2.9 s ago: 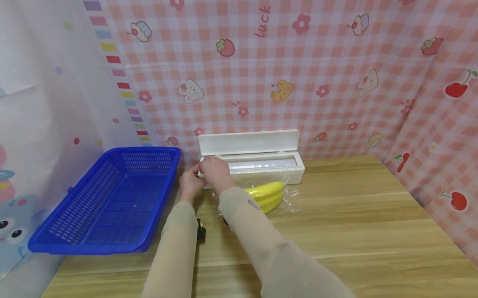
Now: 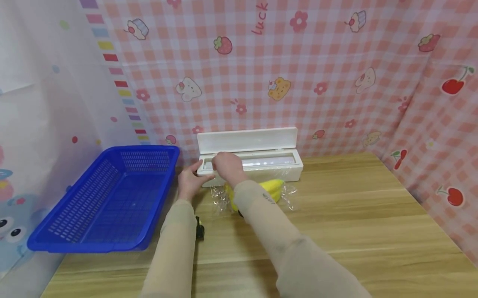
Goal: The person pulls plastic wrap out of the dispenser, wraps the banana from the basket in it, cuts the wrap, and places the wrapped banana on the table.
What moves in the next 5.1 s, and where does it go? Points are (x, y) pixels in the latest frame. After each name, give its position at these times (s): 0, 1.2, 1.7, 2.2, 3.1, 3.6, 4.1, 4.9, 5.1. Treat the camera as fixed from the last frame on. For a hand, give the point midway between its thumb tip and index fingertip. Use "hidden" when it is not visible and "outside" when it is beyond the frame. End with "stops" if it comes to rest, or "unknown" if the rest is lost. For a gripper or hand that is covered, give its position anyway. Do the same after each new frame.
right hand: (218, 168) (228, 168) (230, 168) (233, 168) (241, 167) (244, 166) (246, 166) stops

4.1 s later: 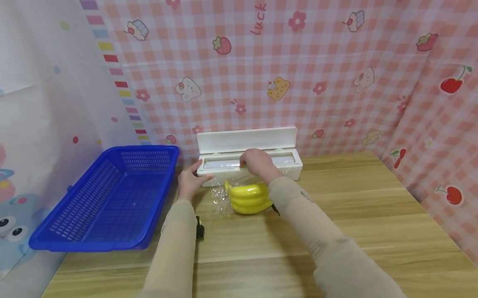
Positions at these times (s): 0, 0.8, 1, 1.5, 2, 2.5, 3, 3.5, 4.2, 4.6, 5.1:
right hand: (246, 166) (248, 166) (249, 166) (250, 166) (250, 166) (251, 166) (252, 165) (254, 165) (261, 165) (265, 164) (268, 164)

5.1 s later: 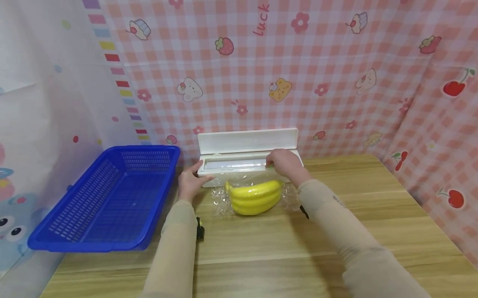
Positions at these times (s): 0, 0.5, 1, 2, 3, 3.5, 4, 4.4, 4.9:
right hand: (269, 166) (273, 165) (277, 165) (287, 165) (289, 165) (293, 165) (294, 165) (291, 166) (283, 167)

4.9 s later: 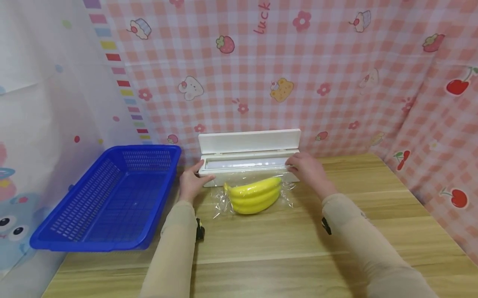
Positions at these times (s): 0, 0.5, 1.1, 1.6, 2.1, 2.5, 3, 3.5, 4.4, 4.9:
clear plastic wrap sheet: (254, 187) (255, 187) (253, 188) (253, 188) (254, 189) (255, 189) (255, 192) (256, 194) stops
left hand: (209, 167) (211, 168) (213, 171) (214, 175) (213, 177) (213, 177) (213, 181) (213, 188) (212, 195) (213, 195)
right hand: (284, 166) (285, 167) (284, 167) (284, 167) (285, 166) (287, 166) (290, 172) (292, 180) (291, 187) (295, 180)

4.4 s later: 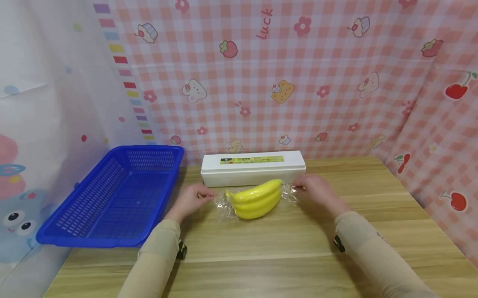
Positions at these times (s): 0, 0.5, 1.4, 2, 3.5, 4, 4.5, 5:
yellow banana bunch: (255, 200) (256, 199) (258, 200) (259, 201) (258, 214) (250, 212) (252, 210) (253, 214)
clear plastic wrap sheet: (255, 198) (256, 198) (257, 202) (259, 204) (255, 205) (250, 203) (254, 206) (259, 227)
left hand: (214, 195) (215, 195) (246, 189) (251, 193) (243, 211) (240, 208) (241, 209) (240, 203)
right hand: (292, 188) (295, 181) (270, 182) (270, 185) (266, 220) (252, 231) (247, 236) (250, 217)

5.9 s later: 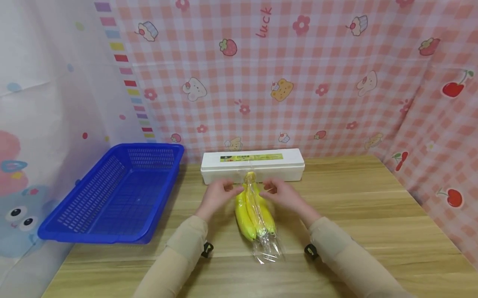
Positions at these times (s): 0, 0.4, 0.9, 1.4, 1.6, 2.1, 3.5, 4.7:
clear plastic wrap sheet: (259, 221) (259, 221) (260, 221) (258, 221) (256, 221) (257, 221) (259, 220) (259, 210)
left hand: (238, 185) (243, 184) (248, 186) (248, 184) (249, 184) (251, 183) (255, 187) (254, 189)
right hand: (260, 187) (256, 187) (254, 188) (257, 184) (260, 180) (259, 183) (256, 194) (255, 195)

